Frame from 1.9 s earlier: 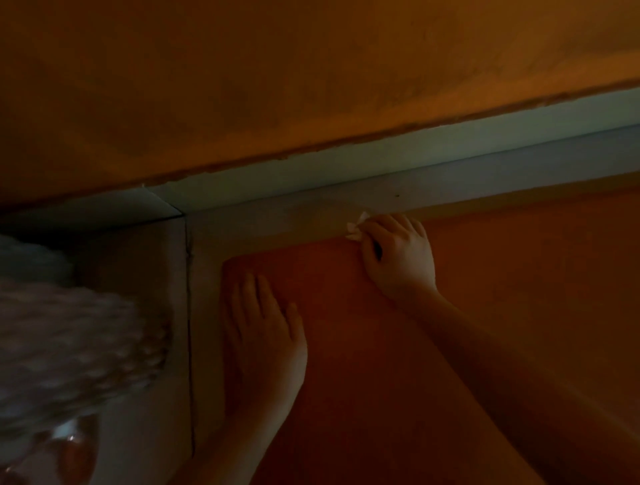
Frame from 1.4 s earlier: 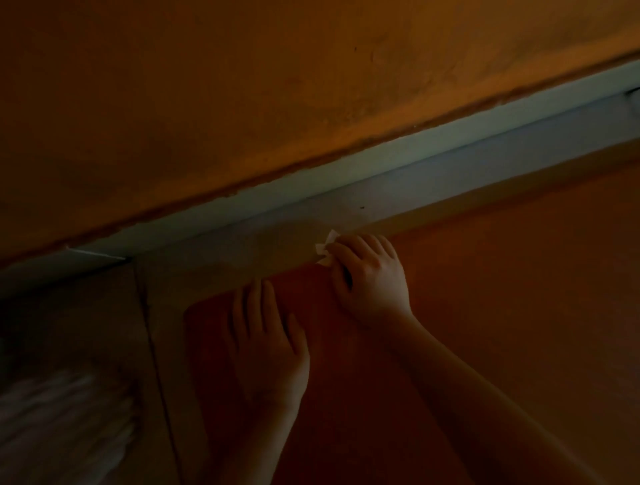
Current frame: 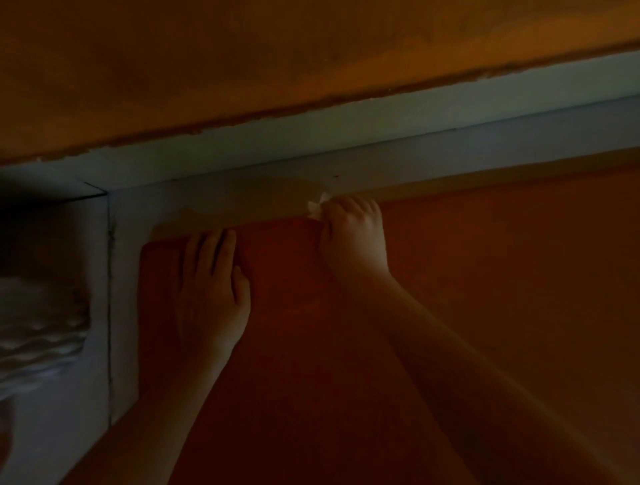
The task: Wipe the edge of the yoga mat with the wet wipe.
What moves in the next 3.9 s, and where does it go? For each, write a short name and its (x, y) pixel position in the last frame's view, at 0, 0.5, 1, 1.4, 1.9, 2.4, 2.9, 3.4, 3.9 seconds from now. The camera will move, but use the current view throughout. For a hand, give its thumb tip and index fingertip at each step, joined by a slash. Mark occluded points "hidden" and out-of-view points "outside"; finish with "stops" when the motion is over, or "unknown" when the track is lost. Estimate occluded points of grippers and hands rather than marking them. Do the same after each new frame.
white wet wipe: (317, 208) (426, 188) (457, 183) (477, 181) (596, 160) (601, 157) outside outside outside
left hand: (234, 264)/(224, 234) (338, 206)/(332, 186) (378, 203)/(366, 203) (383, 202)/(371, 200) (398, 198)/(386, 191) (554, 166)/(533, 181) (559, 166)/(532, 178) (559, 171)/(532, 176) outside
right hand: (330, 221)/(323, 221) (442, 198)/(432, 193) (472, 190)/(462, 195) (491, 192)/(477, 188) (614, 172)/(602, 168) (621, 165)/(597, 166) outside outside outside

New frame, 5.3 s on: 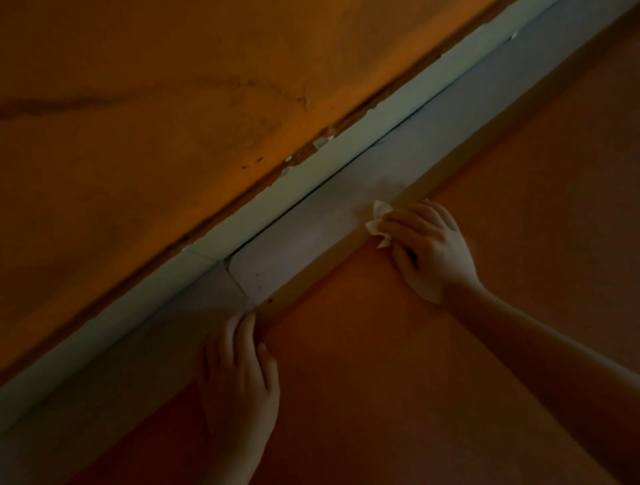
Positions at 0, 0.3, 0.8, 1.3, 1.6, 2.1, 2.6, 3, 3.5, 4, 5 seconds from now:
white wet wipe: (379, 222) (379, 222) (381, 221) (442, 174) (437, 170) (479, 139) (481, 137) (482, 140) (548, 88) (550, 85) (603, 42)
left hand: (258, 347)/(250, 321) (357, 244)/(343, 233) (354, 249)/(339, 245) (353, 248)/(336, 240) (352, 249)/(333, 241) (383, 220)/(362, 222) (447, 161)/(430, 165) (452, 157)/(428, 165) (450, 160)/(426, 169) (523, 104)/(495, 115) (524, 102)/(493, 113)
right hand: (394, 236)/(382, 223) (395, 238)/(382, 221) (393, 238)/(383, 222) (460, 179)/(445, 176) (451, 183)/(435, 183) (494, 150)/(480, 142) (497, 149)/(485, 139) (497, 152)/(478, 148) (569, 94)/(550, 96) (566, 94)/(550, 90) (625, 42)/(600, 49)

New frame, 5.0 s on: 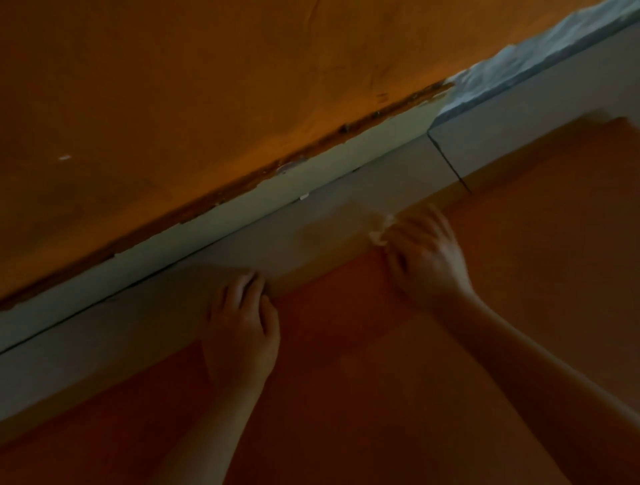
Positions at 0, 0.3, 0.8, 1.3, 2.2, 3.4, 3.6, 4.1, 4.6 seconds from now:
white wet wipe: (382, 231) (388, 230) (418, 217) (420, 213) (508, 172) (509, 166) (534, 156) (572, 132) (582, 123)
left hand: (262, 292)/(260, 279) (262, 294)/(256, 280) (334, 259)/(321, 249) (403, 236)/(385, 230) (399, 232)/(380, 224) (487, 192)/(462, 188) (488, 191)/(462, 184) (551, 171)/(513, 165) (559, 172)/(526, 162)
right hand: (395, 241)/(385, 235) (402, 240)/(390, 235) (431, 227)/(417, 217) (432, 224)/(422, 213) (525, 172)/(510, 175) (526, 173)/(508, 172) (557, 154)/(538, 165) (589, 135)/(572, 141) (594, 130)/(580, 131)

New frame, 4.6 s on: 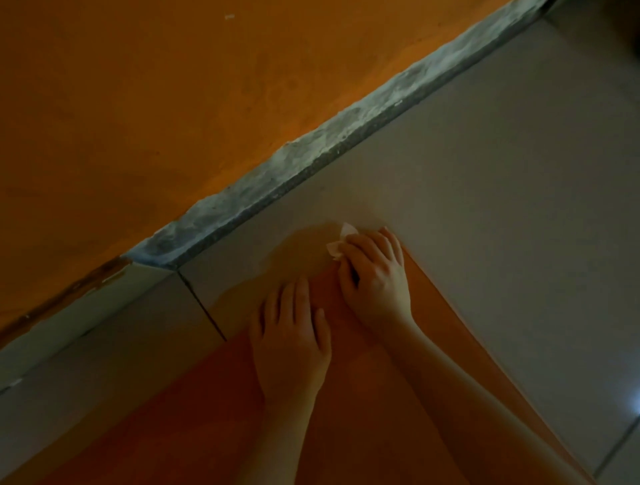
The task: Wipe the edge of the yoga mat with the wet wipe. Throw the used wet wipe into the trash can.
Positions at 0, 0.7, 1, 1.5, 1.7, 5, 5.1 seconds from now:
white wet wipe: (341, 242) (381, 224) (420, 260) (480, 338) (503, 365) hidden hidden
left hand: (313, 306)/(296, 284) (312, 306)/(294, 278) (308, 304)/(294, 275) (441, 463)/(402, 417) outside/(419, 443) unknown
right hand: (348, 252)/(343, 247) (401, 232)/(390, 255) (441, 274)/(419, 277) (487, 338)/(472, 358) (509, 368)/(495, 385) unknown

